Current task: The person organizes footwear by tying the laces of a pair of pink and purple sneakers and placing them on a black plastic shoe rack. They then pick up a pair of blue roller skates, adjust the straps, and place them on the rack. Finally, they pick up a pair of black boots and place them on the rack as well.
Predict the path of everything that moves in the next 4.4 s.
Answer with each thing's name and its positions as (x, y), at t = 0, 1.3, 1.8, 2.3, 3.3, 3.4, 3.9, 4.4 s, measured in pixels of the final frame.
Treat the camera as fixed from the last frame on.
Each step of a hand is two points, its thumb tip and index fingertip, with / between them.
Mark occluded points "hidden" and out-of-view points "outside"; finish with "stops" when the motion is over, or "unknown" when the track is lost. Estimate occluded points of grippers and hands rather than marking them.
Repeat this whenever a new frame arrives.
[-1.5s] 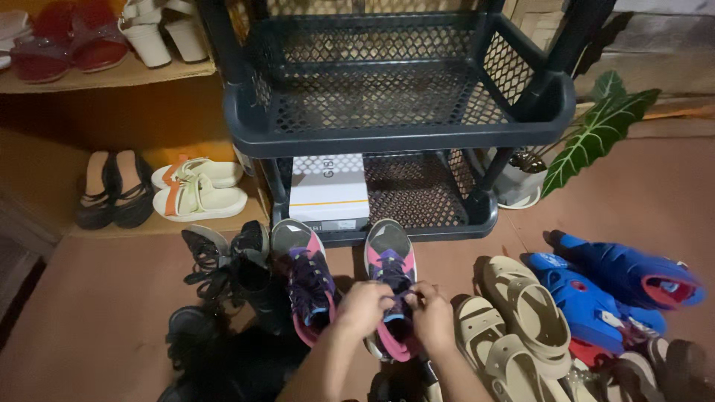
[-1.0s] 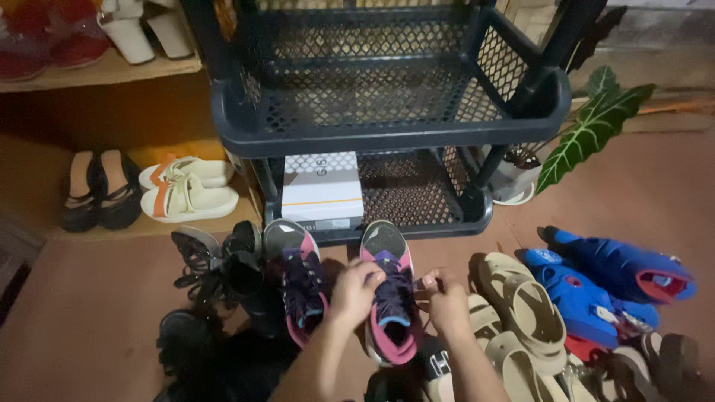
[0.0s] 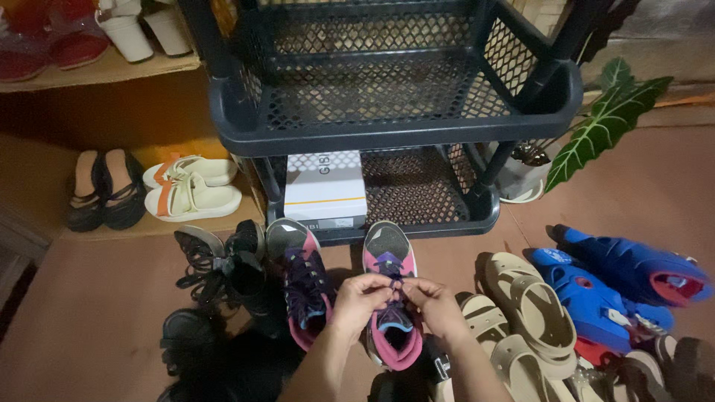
pink and purple sneaker: (303, 281) (303, 281) (303, 281) (303, 281) (342, 285) stops
pink and purple sneaker: (391, 290) (390, 286) (390, 284) (391, 290) (394, 274) (399, 273) stops
left hand: (391, 293)/(395, 286) (390, 294)/(386, 292) (389, 295)/(388, 303) (374, 297)/(364, 274) (342, 341)/(320, 307) (347, 337)/(329, 307) (333, 308)/(338, 303) (351, 323)/(333, 316)
right hand: (406, 286)/(396, 286) (399, 307)/(398, 294) (400, 308)/(405, 302) (433, 322)/(439, 300) (407, 328)/(406, 316) (410, 326)/(411, 316) (361, 337)/(405, 311) (366, 334)/(400, 319)

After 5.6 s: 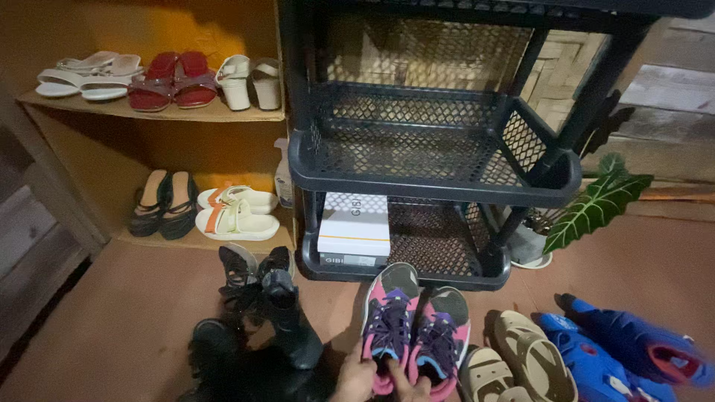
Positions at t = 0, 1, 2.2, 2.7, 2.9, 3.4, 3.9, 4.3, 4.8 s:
pink and purple sneaker: (389, 322) (407, 300) (407, 291) (427, 241) (427, 227) (424, 172) (409, 165) (408, 166) (412, 177)
pink and purple sneaker: (440, 341) (465, 317) (473, 295) (478, 272) stops
left hand: (370, 362)/(364, 333) (377, 327)/(358, 317) (409, 329)/(391, 308) (412, 272)/(405, 253) (421, 249)/(417, 222) (452, 199)/(465, 176) (447, 196)/(459, 183) (446, 198)/(460, 189) (453, 199)/(458, 185)
right hand: (384, 377)/(389, 357) (419, 375)/(432, 354) (428, 333)/(455, 327) (439, 279)/(431, 288) (436, 254)/(431, 255) (444, 201)/(439, 192) (448, 213)/(453, 200) (426, 204)/(434, 186) (425, 211)/(416, 202)

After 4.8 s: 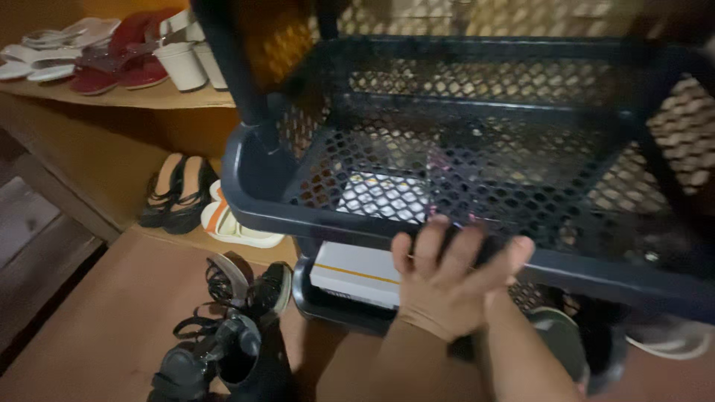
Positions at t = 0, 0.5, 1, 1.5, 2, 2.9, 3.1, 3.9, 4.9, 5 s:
pink and purple sneaker: (458, 184) (451, 193) (445, 201) stops
pink and purple sneaker: (559, 348) (559, 348) (524, 381) (536, 306) (508, 183) (513, 187) (509, 225) stops
left hand: (510, 270)/(524, 249) (483, 280)/(501, 230) outside (557, 369)/(542, 307) (552, 264)/(574, 251) (539, 277)/(566, 250) (530, 287)/(574, 254) outside outside outside
right hand: (468, 249)/(455, 233) (480, 296)/(483, 268) outside (537, 366)/(532, 355) (487, 258)/(502, 233) (480, 254)/(485, 219) (487, 333)/(492, 284) outside outside outside

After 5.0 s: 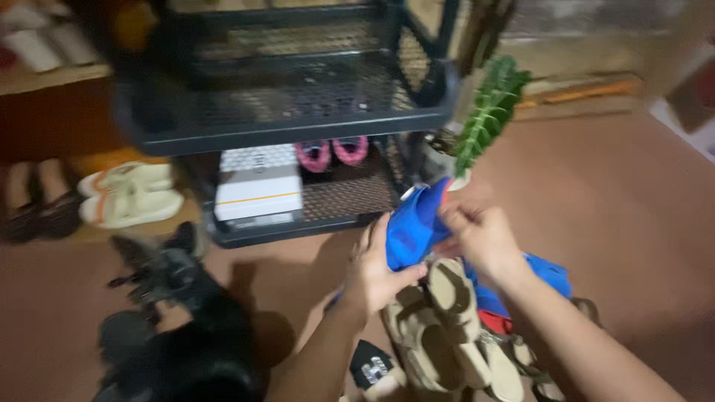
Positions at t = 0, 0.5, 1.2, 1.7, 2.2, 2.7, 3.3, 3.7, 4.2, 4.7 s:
blue roller skate: (411, 229) (310, 292) (315, 265) (305, 310) (286, 313) (292, 302) (311, 288) (300, 285) (318, 286) (310, 289)
left hand: (422, 271)/(384, 212) (287, 294)/(278, 244) (302, 276)/(277, 220) (265, 292)/(281, 270) (250, 301)/(266, 274) (278, 262)/(270, 263) (318, 256)/(283, 241) (291, 281)/(272, 260) (307, 275)/(306, 264) (303, 276)/(306, 260)
right hand: (443, 206)/(434, 211) (394, 251)/(372, 228) (334, 283)/(342, 228) (327, 297)/(313, 276) (302, 313)/(299, 307) (318, 289)/(317, 287) (330, 291)/(330, 287) (310, 298)/(310, 292) (342, 270)/(339, 265) (334, 285)/(336, 275)

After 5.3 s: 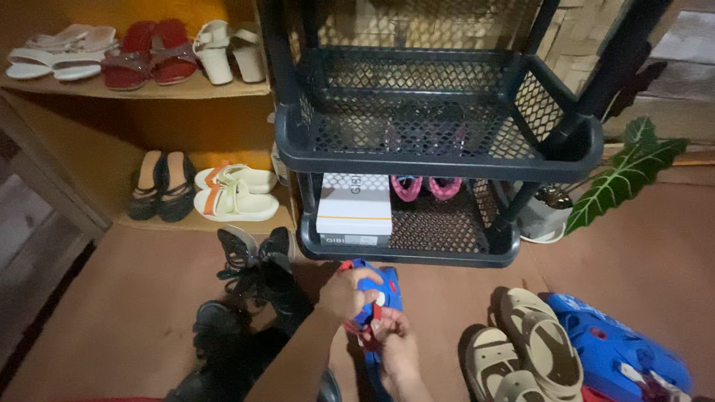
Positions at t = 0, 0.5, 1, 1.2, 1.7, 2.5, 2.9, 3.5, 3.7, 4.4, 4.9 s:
blue roller skate: (378, 307) (367, 321) (363, 321) (364, 320) (365, 316) (373, 311) (373, 306) (375, 305) (378, 305) (389, 303) (383, 306)
left hand: (376, 296)/(377, 282) (359, 275)/(364, 278) (367, 275)/(370, 276) (365, 271)/(369, 273) (361, 270)/(365, 274) (366, 273)/(371, 276) (370, 277)/(374, 277) (367, 275)/(369, 268) (366, 282)/(368, 278) (385, 272)/(359, 255) (361, 265)/(339, 250)
right hand: (376, 321)/(377, 313) (374, 315)/(380, 291) (375, 302)/(377, 286) (373, 302)/(374, 288) (375, 295)/(375, 282) (371, 327)/(370, 327) (377, 322)/(375, 323) (366, 318)/(366, 325) (371, 319)/(372, 328) (388, 314)/(394, 299) (418, 311)/(411, 290)

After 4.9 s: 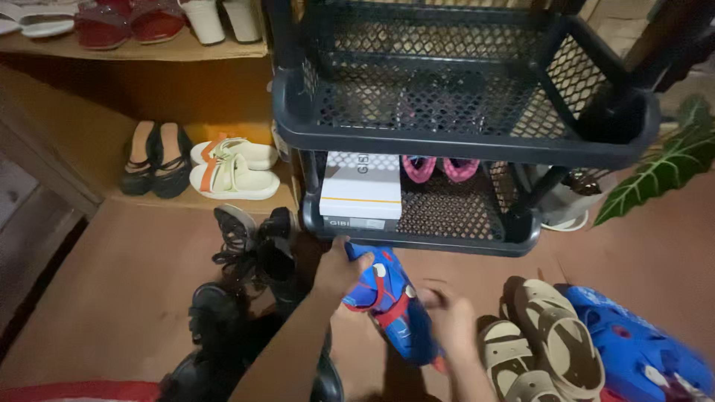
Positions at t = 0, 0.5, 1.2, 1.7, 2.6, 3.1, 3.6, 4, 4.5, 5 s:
blue roller skate: (391, 301) (388, 307) (383, 304) (385, 304) (399, 321) (392, 301) (376, 290) (389, 288) (447, 319) (441, 325)
left hand: (370, 257)/(345, 239) (384, 264)/(366, 238) (382, 262)/(361, 242) (383, 266)/(359, 244) (412, 276)/(382, 246) (389, 271)/(383, 251) (360, 262)/(356, 242) (369, 244)/(354, 231) (419, 272)/(431, 229) (428, 299)/(434, 270)
right hand: (430, 307)/(422, 284) (381, 338)/(406, 308) (392, 321)/(409, 309) (402, 317)/(408, 306) (399, 321)/(416, 304) (397, 298)/(406, 280) (368, 295)/(377, 277) (358, 325)/(404, 271) (441, 314)/(475, 284) (458, 318)/(468, 285)

